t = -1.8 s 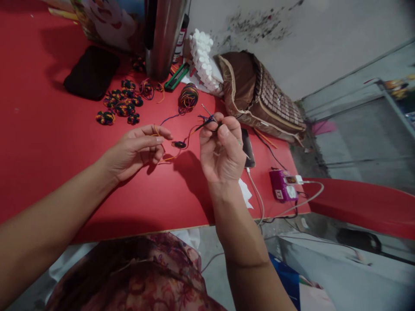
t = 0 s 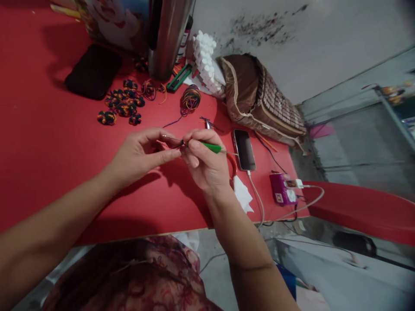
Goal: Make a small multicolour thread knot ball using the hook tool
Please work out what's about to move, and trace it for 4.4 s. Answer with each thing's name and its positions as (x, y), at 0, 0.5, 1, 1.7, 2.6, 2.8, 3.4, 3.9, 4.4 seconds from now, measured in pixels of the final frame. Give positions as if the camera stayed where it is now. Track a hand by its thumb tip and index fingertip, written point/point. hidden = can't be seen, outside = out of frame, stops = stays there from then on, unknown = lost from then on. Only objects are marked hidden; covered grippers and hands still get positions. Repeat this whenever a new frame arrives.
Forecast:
green-handled crochet hook: (207, 147) (200, 148) (201, 147) (202, 148) (197, 149) (196, 152) (212, 141) stops
multicolour knotted thread piece: (182, 147) (175, 148) (169, 154) (163, 153) (158, 165) (160, 165) (171, 153) stops
left hand: (182, 152)/(178, 146) (182, 154)/(182, 157) (182, 157)/(183, 157) (179, 151)/(173, 143) (179, 154)/(177, 148) (176, 156)/(177, 151) (181, 160)/(172, 160) (177, 154)/(171, 156) (174, 153)/(170, 158)
right hand: (189, 140)/(195, 138) (183, 144)/(190, 143) (184, 145)/(192, 141) (180, 143)/(188, 137) (175, 146)/(171, 133) (176, 146)/(170, 139) (194, 131)/(192, 130) (192, 131)/(188, 131) (199, 128)/(188, 132)

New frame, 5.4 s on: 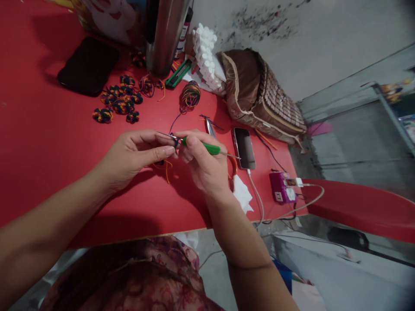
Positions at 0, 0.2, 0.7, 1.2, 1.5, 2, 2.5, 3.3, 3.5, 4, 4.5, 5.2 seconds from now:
green-handled crochet hook: hidden hidden (208, 143) (214, 141) (214, 144) (211, 144) (207, 146) (200, 147) (199, 146) (199, 147) (204, 148) (202, 141)
multicolour knotted thread piece: (172, 147) (172, 147) (172, 149) (169, 149) (164, 145) (169, 146) (172, 144) (160, 146) (162, 147) (160, 150) (163, 148) (165, 151)
left hand: (179, 150)/(175, 146) (179, 149)/(174, 146) (178, 153)/(171, 150) (174, 150)/(168, 148) (170, 145)/(164, 144) (174, 149)/(172, 149) (177, 146)/(170, 145) (174, 144)/(171, 148) (176, 144)/(173, 149) (170, 141)/(173, 151) (172, 145)/(173, 147) (175, 146)/(168, 146)

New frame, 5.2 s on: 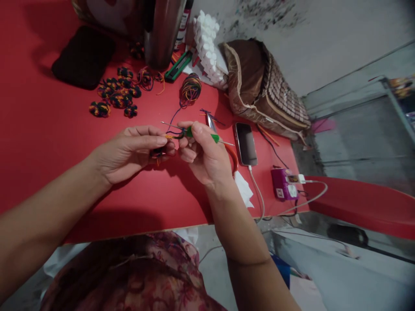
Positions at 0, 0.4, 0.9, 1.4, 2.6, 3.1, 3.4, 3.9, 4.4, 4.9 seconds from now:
green-handled crochet hook: (202, 135) (201, 136) (194, 139) (191, 141) (177, 161) (180, 161) (180, 162) (182, 144) (192, 147) (197, 145)
multicolour knotted thread piece: (163, 146) (169, 143) (171, 146) (166, 139) (165, 144) (172, 143) (170, 144) (159, 132) (162, 136) (160, 136)
left hand: (173, 140)/(166, 140) (175, 142)/(177, 145) (173, 137)/(176, 139) (173, 132)/(169, 131) (169, 141)/(170, 143) (171, 148)/(171, 148) (171, 148)/(168, 148) (168, 130)/(159, 126) (180, 140)/(169, 140) (172, 137)/(170, 140)
right hand: (192, 117)/(176, 125) (192, 117)/(173, 128) (182, 121)/(169, 130) (175, 127)/(168, 134) (163, 138)/(172, 150) (176, 133)/(179, 141) (174, 133)/(176, 140) (158, 141)/(167, 120) (170, 139)/(166, 134) (176, 134)/(172, 132)

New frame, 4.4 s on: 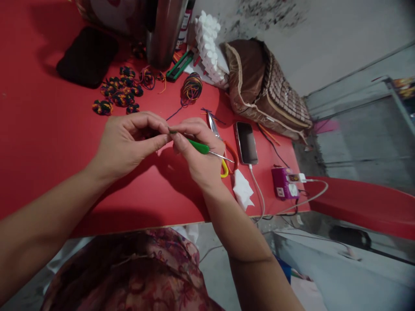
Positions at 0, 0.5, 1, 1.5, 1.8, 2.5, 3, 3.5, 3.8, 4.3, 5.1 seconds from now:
green-handled crochet hook: (193, 144) (197, 141) (198, 141) (206, 140) (207, 143) (211, 143) (212, 144) (215, 140) (221, 141) (224, 144) (217, 148)
multicolour knotted thread piece: (163, 133) (162, 133) (163, 133) (165, 135) (165, 135) (165, 135) (164, 139) (167, 142) (172, 142) (166, 142) (165, 140)
left hand: (181, 137)/(170, 137) (173, 134)/(172, 137) (173, 136)/(171, 138) (171, 133)/(168, 131) (168, 132)/(165, 130) (170, 133)/(164, 136) (173, 136)/(168, 138) (174, 137)/(165, 136) (172, 142)/(178, 141) (169, 138)/(175, 143) (173, 138)/(170, 138)
right hand: (171, 136)/(168, 131) (177, 131)/(174, 129) (179, 130)/(175, 127) (189, 124)/(186, 128) (188, 125)/(184, 136) (192, 124)/(190, 134) (192, 124)/(189, 141) (202, 113)/(193, 137) (218, 106)/(200, 137) (220, 114)/(199, 138) (202, 125)/(190, 138)

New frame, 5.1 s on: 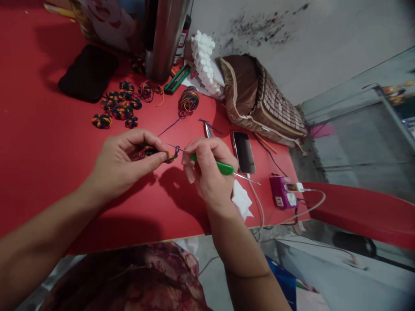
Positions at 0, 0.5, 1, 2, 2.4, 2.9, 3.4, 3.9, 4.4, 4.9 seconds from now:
green-handled crochet hook: (213, 164) (199, 170) (197, 170) (197, 164) (198, 162) (199, 163) (197, 165) (196, 168) (195, 168) (206, 162)
multicolour knotted thread piece: (162, 155) (159, 159) (167, 161) (168, 156) (169, 159) (170, 162) (156, 162) (166, 160) stops
left hand: (171, 153)/(167, 154) (168, 159)/(168, 160) (165, 161)/(172, 167) (165, 160)/(170, 160) (165, 157)/(166, 165) (166, 160)/(167, 163) (164, 159)/(168, 161) (169, 156)/(164, 159) (169, 158)/(161, 156) (164, 159)/(158, 156)
right hand: (198, 143)/(187, 153) (165, 162)/(173, 162) (165, 161)/(172, 163) (166, 154)/(175, 156) (164, 158)/(174, 157) (167, 161)/(173, 160) (170, 159)/(172, 162) (172, 158)/(172, 164) (170, 158)/(171, 165) (180, 150)/(179, 150)

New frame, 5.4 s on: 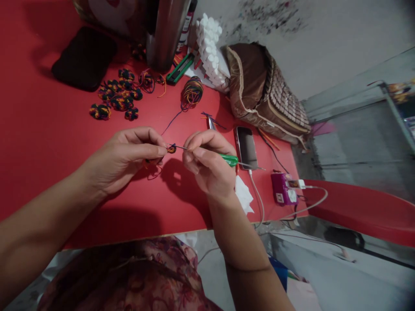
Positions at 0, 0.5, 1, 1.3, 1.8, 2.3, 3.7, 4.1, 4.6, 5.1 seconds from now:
green-handled crochet hook: (219, 158) (221, 160) (220, 160) (219, 160) (208, 172) (202, 175) (199, 178) (207, 170) (216, 162) (220, 154)
multicolour knotted thread piece: (167, 151) (166, 150) (166, 149) (165, 149) (165, 146) (166, 142) (166, 135) (166, 135) (165, 139) (163, 149)
left hand: (167, 152)/(162, 151) (166, 149)/(160, 147) (168, 148)/(160, 147) (170, 148)/(161, 146) (171, 145)/(166, 143) (172, 144)/(167, 137) (169, 139)/(165, 139) (167, 134)/(166, 135) (172, 138)/(170, 140) (165, 148)/(172, 152)
right hand: (191, 147)/(193, 151) (190, 149)/(192, 153) (190, 149)/(190, 153) (189, 151)/(188, 152) (183, 156)/(178, 161) (179, 158)/(171, 159) (174, 161)/(163, 160) (182, 156)/(176, 153) (190, 144)/(188, 149) (190, 137)/(191, 148)

